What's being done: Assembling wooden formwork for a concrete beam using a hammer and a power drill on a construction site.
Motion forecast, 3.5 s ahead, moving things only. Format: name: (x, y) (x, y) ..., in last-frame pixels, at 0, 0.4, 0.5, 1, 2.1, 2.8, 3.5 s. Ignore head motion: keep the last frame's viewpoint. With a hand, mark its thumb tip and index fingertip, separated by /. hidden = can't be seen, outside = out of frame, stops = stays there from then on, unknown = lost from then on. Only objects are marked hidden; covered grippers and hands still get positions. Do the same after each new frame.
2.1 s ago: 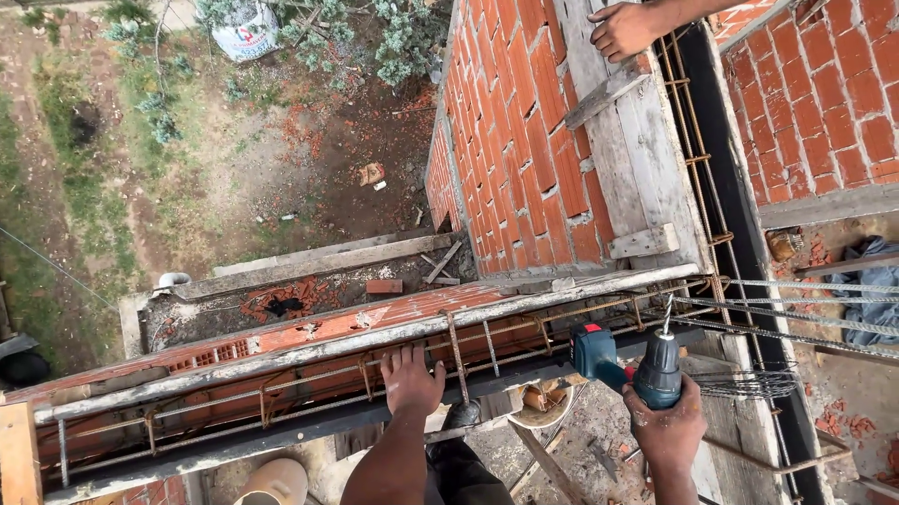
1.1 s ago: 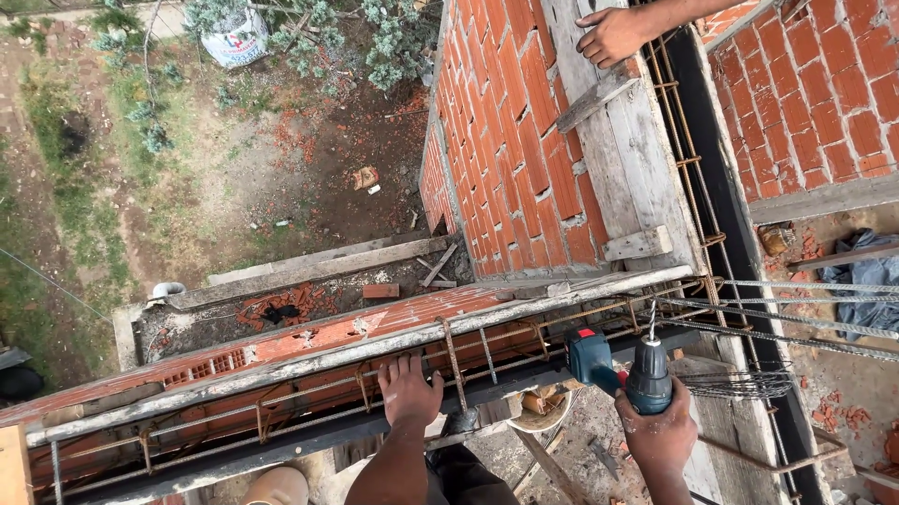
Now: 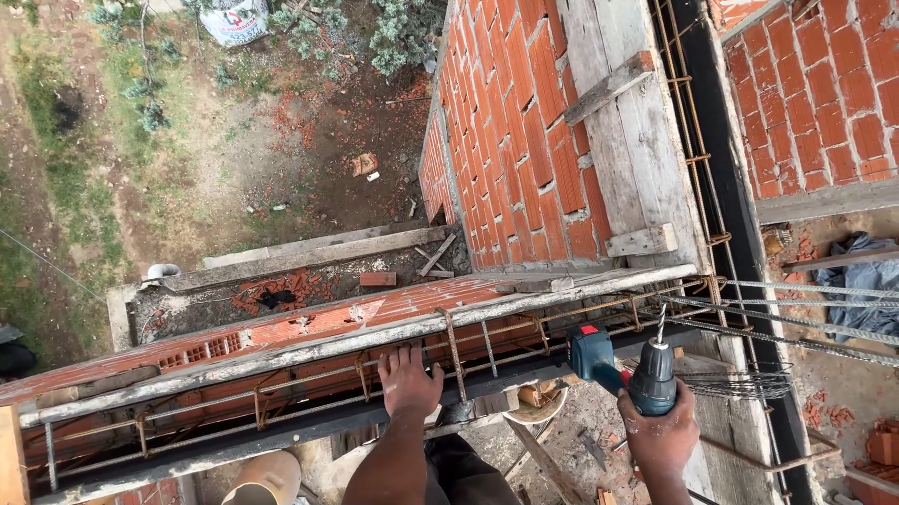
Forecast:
left hand: (437, 365)/(417, 348) (437, 365)/(416, 348) (437, 365)/(416, 348) (438, 365)/(416, 348) (435, 367)/(417, 351) (444, 285)/(431, 293) (461, 262)/(458, 260)
right hand: (624, 394)/(676, 385) (624, 395)/(674, 385) (623, 395)/(674, 385) (624, 395)/(674, 385) (631, 396)/(687, 391) (620, 400)/(678, 395) (624, 381)/(699, 393)

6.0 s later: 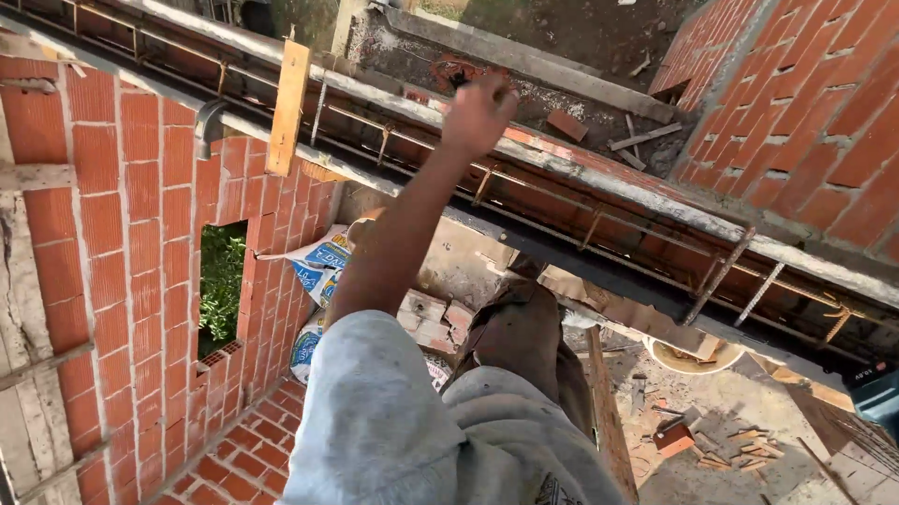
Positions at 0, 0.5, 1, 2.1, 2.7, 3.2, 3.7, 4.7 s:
left hand: (516, 99)/(511, 101) (401, 48)/(394, 55) (581, 139)/(584, 134) (637, 299)/(609, 262) unknown

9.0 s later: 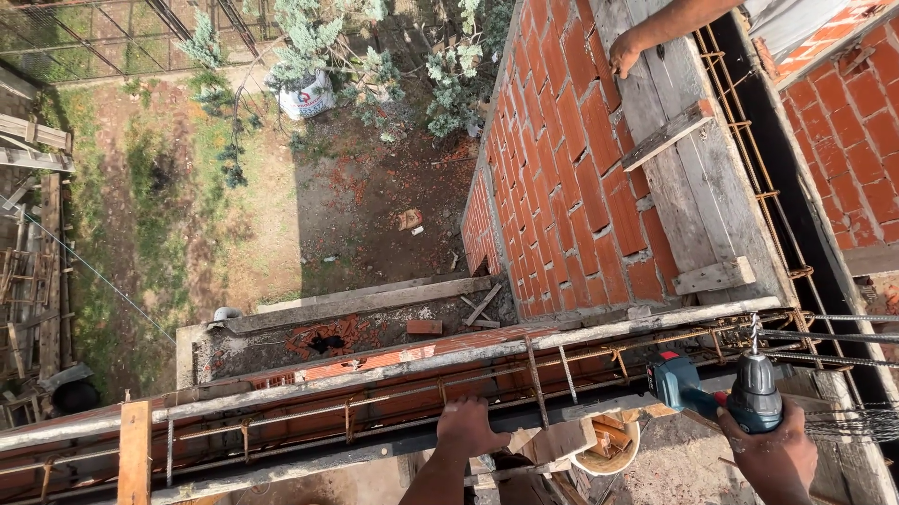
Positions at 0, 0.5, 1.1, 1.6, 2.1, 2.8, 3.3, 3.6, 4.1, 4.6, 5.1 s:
teal cordless power drill: (730, 394) (731, 399) (729, 401) (730, 404) (731, 402) (789, 349) (795, 306) (787, 299) (802, 298) (805, 311) (798, 304)
right hand: (722, 410)/(777, 406) (721, 418)/(780, 403) (715, 422)/(766, 413) (719, 425)/(772, 415) (720, 423)/(774, 409) (757, 365)/(815, 356) (775, 326)/(830, 321) (762, 324)/(807, 312) (787, 316)/(833, 313) (780, 332)/(835, 327) (777, 330)/(826, 324)

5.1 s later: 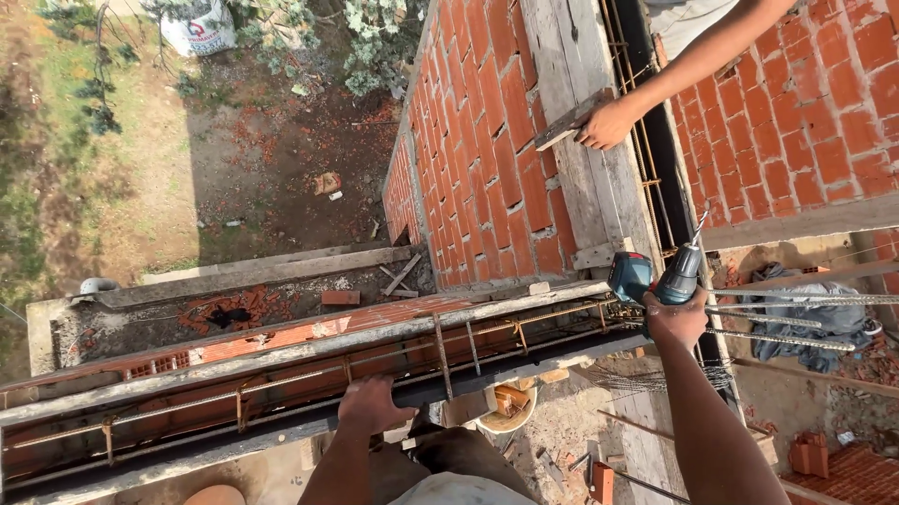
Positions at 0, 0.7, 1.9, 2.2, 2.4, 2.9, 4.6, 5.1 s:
teal cordless power drill: (664, 276) (679, 287) (678, 216) (653, 200) (638, 186) (509, 116) outside outside
left hand: (418, 411)/(388, 387) (417, 411)/(388, 388) (407, 303)/(385, 307) (408, 308)/(384, 320) stops
right hand: (647, 298)/(683, 293) (642, 298)/(682, 292) (644, 297)/(683, 295) (648, 294)/(685, 295) (644, 288)/(682, 289) (551, 223)/(551, 185) (481, 4)/outside (479, 81)/(490, 47)

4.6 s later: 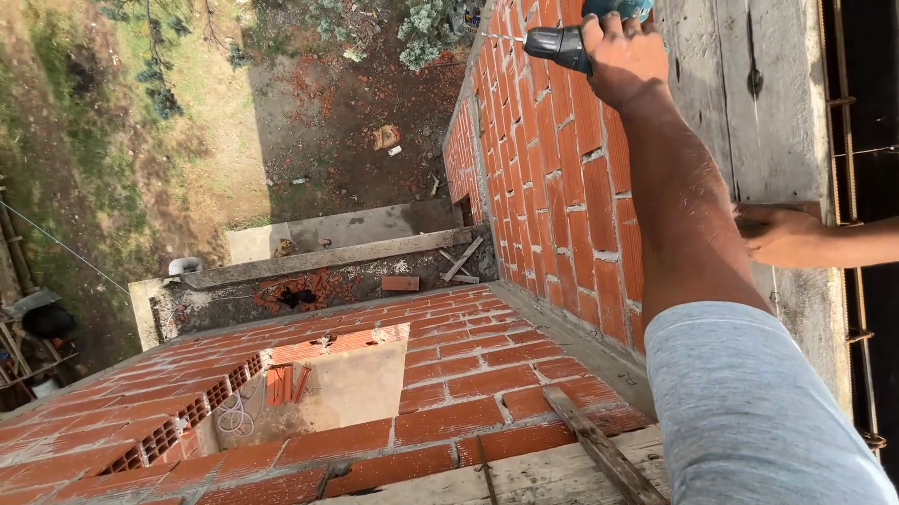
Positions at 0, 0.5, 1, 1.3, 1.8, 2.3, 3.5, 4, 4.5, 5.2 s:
teal cordless power drill: (576, 38) (600, 189) outside outside outside outside hidden hidden hidden hidden
right hand: (600, 63)/(594, 19) (589, 217)/(613, 168) outside outside outside outside outside/(651, 493) (580, 472)/(585, 425) (667, 319)/(642, 309) (589, 410)/(583, 364)

